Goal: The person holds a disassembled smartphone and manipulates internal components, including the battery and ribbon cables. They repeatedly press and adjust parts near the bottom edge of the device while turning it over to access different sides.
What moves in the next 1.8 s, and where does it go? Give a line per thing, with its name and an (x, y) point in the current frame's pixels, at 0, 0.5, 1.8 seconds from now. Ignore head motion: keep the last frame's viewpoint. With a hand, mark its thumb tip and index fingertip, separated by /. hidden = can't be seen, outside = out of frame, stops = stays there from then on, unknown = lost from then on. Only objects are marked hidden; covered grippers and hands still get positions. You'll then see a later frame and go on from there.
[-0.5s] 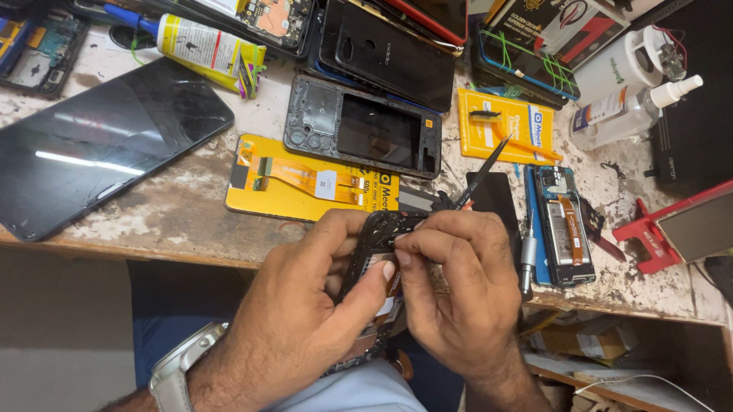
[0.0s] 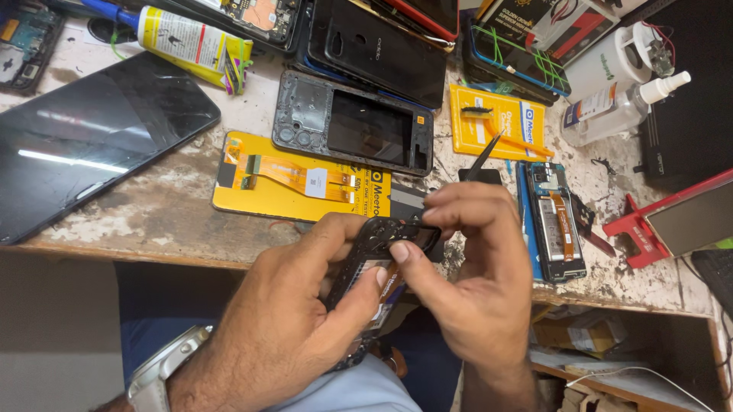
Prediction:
disassembled black smartphone with exposed battery and ribbon cable: (376, 280) (367, 274) (357, 280)
left hand: (381, 278)/(371, 234) (372, 281)/(361, 248) (359, 256)/(349, 241)
right hand: (398, 245)/(433, 213) (393, 256)/(415, 209) (378, 255)/(400, 205)

